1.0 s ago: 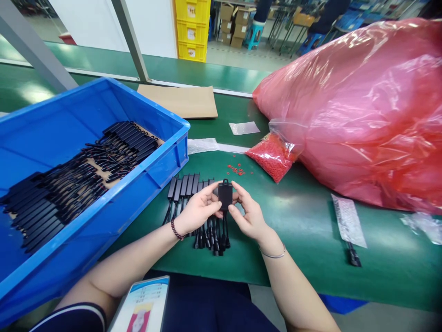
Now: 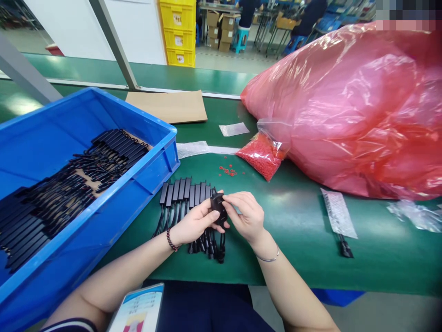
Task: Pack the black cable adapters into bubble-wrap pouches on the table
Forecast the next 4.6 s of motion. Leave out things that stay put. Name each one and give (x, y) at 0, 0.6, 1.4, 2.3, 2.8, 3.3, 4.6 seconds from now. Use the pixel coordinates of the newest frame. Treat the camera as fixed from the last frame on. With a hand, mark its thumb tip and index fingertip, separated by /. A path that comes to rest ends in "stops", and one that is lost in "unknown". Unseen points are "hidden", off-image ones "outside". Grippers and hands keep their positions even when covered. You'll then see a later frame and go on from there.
black cable adapter: (218, 208) (218, 207) (219, 207) (221, 210) (217, 206) (213, 201) (212, 201)
small clear protective film: hidden hidden hidden hidden (230, 215) (245, 214) (244, 212)
left hand: (222, 212)/(224, 192) (223, 214)/(224, 191) (223, 215)/(225, 192) (225, 217)/(228, 197) (221, 209)/(223, 194) (216, 204)/(218, 191) (216, 203)/(218, 192)
right hand: (227, 206)/(223, 199) (228, 206)/(223, 201) (229, 208)/(224, 203) (230, 204)/(231, 199) (242, 203)/(248, 206) (257, 209)/(261, 207) (245, 217)/(247, 206)

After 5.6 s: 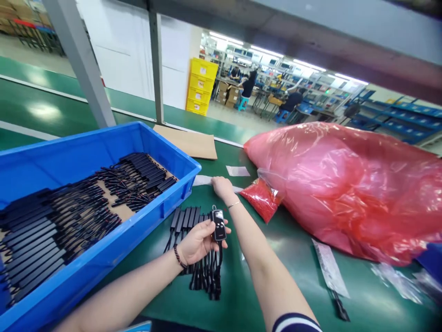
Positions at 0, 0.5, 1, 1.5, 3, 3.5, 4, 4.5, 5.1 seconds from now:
black cable adapter: (218, 225) (213, 217) (258, 220) (247, 256) (220, 245) (318, 255) (321, 267) stops
black cable adapter: hidden hidden hidden hidden hidden (220, 232) (220, 232) (230, 228) (220, 232)
bubble-wrap pouch: (203, 180) (220, 205) (215, 208) (209, 215) (214, 230) (316, 246) (323, 263) stops
left hand: (217, 223)/(227, 223) (215, 220)/(218, 212) (212, 219)/(209, 204) (214, 221)/(210, 214) (233, 255)/(228, 249) (230, 251)/(229, 238) (206, 215)/(202, 208) (218, 227)/(217, 225) (221, 227)/(221, 217)
right hand: (215, 181)/(213, 182) (235, 220)/(229, 219) (257, 244)/(251, 244) (256, 284)/(249, 279) (234, 266)/(234, 254) (326, 261)/(327, 261) (271, 249)/(271, 248) (229, 250)/(229, 255) (222, 253)/(216, 256)

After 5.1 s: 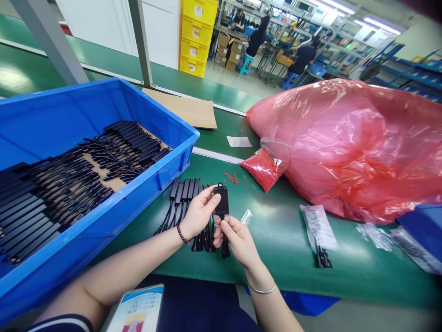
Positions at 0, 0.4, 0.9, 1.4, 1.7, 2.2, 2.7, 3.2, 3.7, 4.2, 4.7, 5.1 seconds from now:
black cable adapter: (222, 201) (222, 202) (226, 204) (238, 209) (240, 211) (244, 214) (243, 215) (247, 218) (246, 217) (244, 215) (238, 208) (239, 210)
left hand: (222, 197)/(222, 187) (220, 195)/(222, 188) (226, 205)/(228, 189) (230, 211)/(234, 193) (232, 215)/(235, 194) (234, 219)/(238, 197) (235, 220)/(239, 200) (235, 222)/(239, 201) (235, 223)/(240, 202) (234, 220)/(237, 199) (229, 210)/(233, 193) (230, 212)/(231, 192)
right hand: (223, 221)/(217, 223) (223, 221)/(217, 224) (236, 221)/(235, 213) (243, 213)/(242, 201) (244, 214)/(241, 205) (247, 218)/(243, 209) (248, 219)/(243, 211) (249, 220)/(247, 212) (247, 219)/(245, 214) (246, 218)/(244, 211) (248, 218)/(246, 212) (246, 215)/(243, 208)

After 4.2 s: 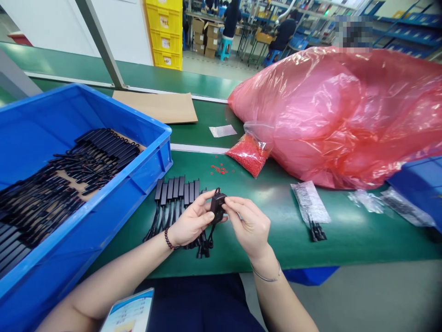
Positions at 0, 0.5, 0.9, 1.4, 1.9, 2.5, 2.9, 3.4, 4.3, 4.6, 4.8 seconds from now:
black cable adapter: (218, 207) (213, 202) (214, 203) (217, 207) (219, 210) (218, 211) (218, 210) (219, 211) (210, 197) stops
left hand: (215, 213)/(217, 191) (210, 204)/(214, 186) (211, 206)/(212, 185) (215, 213)/(215, 187) (216, 218)/(216, 190) (217, 219)/(215, 191) (216, 219)/(214, 192) (217, 218)/(216, 191) (207, 200)/(204, 178) stops
right hand: (228, 208)/(224, 202) (231, 208)/(227, 203) (228, 206)/(223, 200) (230, 205)/(223, 200) (232, 210)/(225, 205) (230, 210)/(225, 205) (228, 211)/(226, 207) (228, 205)/(227, 204) (244, 198)/(244, 201) stops

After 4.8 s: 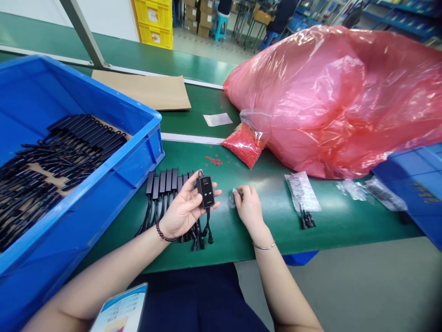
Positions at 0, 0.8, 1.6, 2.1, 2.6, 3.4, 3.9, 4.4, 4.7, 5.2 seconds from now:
black cable adapter: (206, 192) (206, 192) (205, 190) hidden hidden (225, 175) (233, 200) (218, 197) (204, 192) (186, 189)
bubble-wrap pouch: (218, 119) (218, 119) (209, 103) (289, 202) (250, 189) (195, 171) (172, 175) (186, 174) (178, 171) (169, 184)
left hand: (203, 195)/(201, 172) (204, 194)/(200, 172) (201, 189)/(207, 179) unknown
right hand: (237, 192)/(236, 192) (233, 202)/(240, 185) (211, 108)/(211, 105) (253, 168)/(253, 168) (228, 188)/(232, 171) (220, 192)/(221, 190) (261, 216)/(250, 214) (234, 207)/(228, 210) (220, 209)/(215, 208) (196, 210)/(193, 213)

